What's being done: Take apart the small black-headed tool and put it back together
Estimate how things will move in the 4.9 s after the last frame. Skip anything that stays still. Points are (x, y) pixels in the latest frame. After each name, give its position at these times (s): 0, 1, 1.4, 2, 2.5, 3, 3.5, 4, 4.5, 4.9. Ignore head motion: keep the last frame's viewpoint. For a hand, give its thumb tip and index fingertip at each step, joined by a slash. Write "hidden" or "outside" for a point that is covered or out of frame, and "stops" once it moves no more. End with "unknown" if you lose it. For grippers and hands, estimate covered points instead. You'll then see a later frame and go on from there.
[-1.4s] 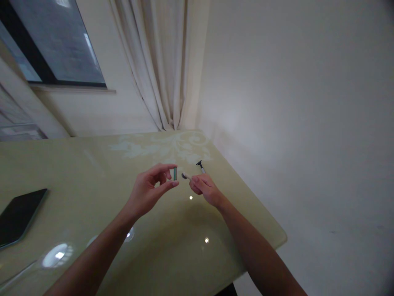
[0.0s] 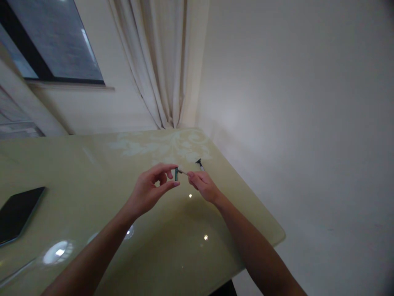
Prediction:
white toothbrush with dark bristles: (188, 174) (186, 177) (187, 175) (186, 176) (186, 179) (187, 176) (188, 173) (186, 176) stops

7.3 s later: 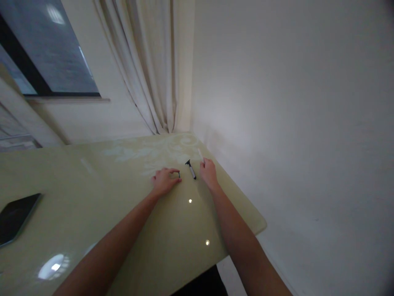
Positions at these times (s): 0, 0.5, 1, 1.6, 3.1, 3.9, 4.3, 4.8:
green razor cartridge: (179, 175) (183, 169) (185, 170) (186, 171) (184, 170) (184, 170) (184, 170) (179, 172)
white toothbrush with dark bristles: (202, 159) (199, 162) (197, 168) (198, 167) (195, 164) stops
left hand: (180, 178)/(178, 172) (185, 172)/(181, 166) (186, 173)/(183, 167) (188, 173)/(185, 168) (169, 188)/(171, 187) (162, 181)/(160, 193) (181, 180)/(180, 171) (179, 175)/(178, 172)
right hand: (202, 162)/(199, 163) (200, 164)/(199, 167) (200, 168)/(199, 169) (200, 168)/(200, 168) (157, 191)/(156, 181) (168, 175)/(166, 179) (194, 163)/(194, 163) (191, 169)/(193, 167)

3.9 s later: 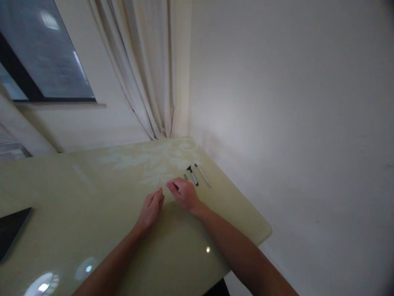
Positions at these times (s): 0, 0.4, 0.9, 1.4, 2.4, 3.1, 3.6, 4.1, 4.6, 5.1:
green razor cartridge: (185, 177) (185, 177) (180, 179) (130, 192) stops
white toothbrush with dark bristles: (203, 175) (203, 175) (203, 175) (203, 175) (203, 175) (203, 175) (203, 175) (193, 175) (156, 187) (153, 190)
black and silver razor handle: (193, 177) (193, 177) (193, 175) (191, 175) (152, 189) (146, 193) (146, 193) (144, 194) (142, 193) (141, 190)
dark razor cartridge with green strip: (188, 168) (188, 168) (188, 168) (187, 169) (146, 180) (143, 181) (143, 181) (141, 181) stops
left hand: (163, 190)/(160, 202) (181, 187)/(180, 178) (179, 182)/(178, 178) (133, 194)/(131, 189) (134, 196)/(135, 191) (134, 195)/(135, 190) (129, 197)/(132, 190) (141, 206)/(148, 196) (140, 205)/(147, 197) (157, 202)/(160, 197)
right hand: (169, 183)/(167, 186) (194, 169)/(194, 169) (191, 175)/(193, 173) (193, 175)/(195, 175) (151, 190)/(155, 190) (144, 190)/(150, 191) (176, 170)/(178, 170) (191, 176)/(190, 174) (162, 186)/(161, 180) (162, 185)/(161, 184)

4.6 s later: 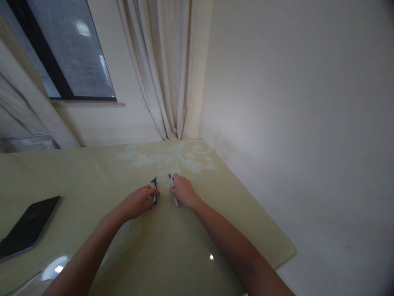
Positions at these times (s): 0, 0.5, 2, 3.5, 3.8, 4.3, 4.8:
white toothbrush with dark bristles: (174, 189) (171, 192) (175, 198) stops
black and silver razor handle: (155, 192) (156, 189) (156, 189) (177, 198) stops
dark razor cartridge with green strip: (153, 180) (154, 180) (154, 180) (166, 189) (165, 193) stops
left hand: (152, 204)/(159, 197) (169, 203)/(172, 198) (163, 195)/(153, 202) (168, 197)/(173, 180) (168, 204)/(175, 185) stops
right hand: (174, 187)/(173, 181) (174, 186)/(173, 185) (179, 181)/(177, 191) (176, 189)/(175, 204) (174, 194)/(176, 207) stops

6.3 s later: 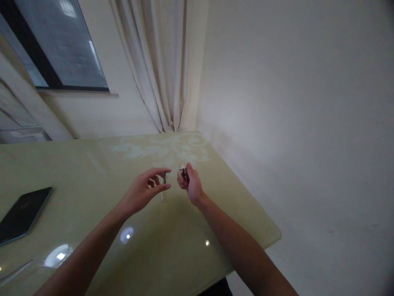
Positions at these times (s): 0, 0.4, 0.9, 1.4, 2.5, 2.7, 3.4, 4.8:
green razor cartridge: hidden (137, 185) (137, 185) (137, 185) (137, 185) (137, 185) (162, 170) (172, 180)
black and silver razor handle: (185, 175) (200, 164) (203, 163) (201, 165) (178, 179) (177, 180) (183, 176) (183, 182)
dark razor cartridge with green strip: (165, 178) (190, 172) (194, 170) (190, 172) (187, 170) stops
left hand: (171, 184)/(171, 172) (190, 177)/(191, 169) (194, 174)/(191, 166) (187, 174)/(188, 168) (143, 178)/(146, 173) (137, 187)/(141, 179) (163, 176)/(165, 166) (171, 181)/(172, 186)
right hand: (188, 162)/(183, 181) (205, 154)/(198, 169) (208, 154)/(200, 168) (206, 155)/(198, 169) (179, 168)/(176, 185) (178, 169)/(174, 185) (176, 171)/(174, 178) (166, 185)/(171, 183)

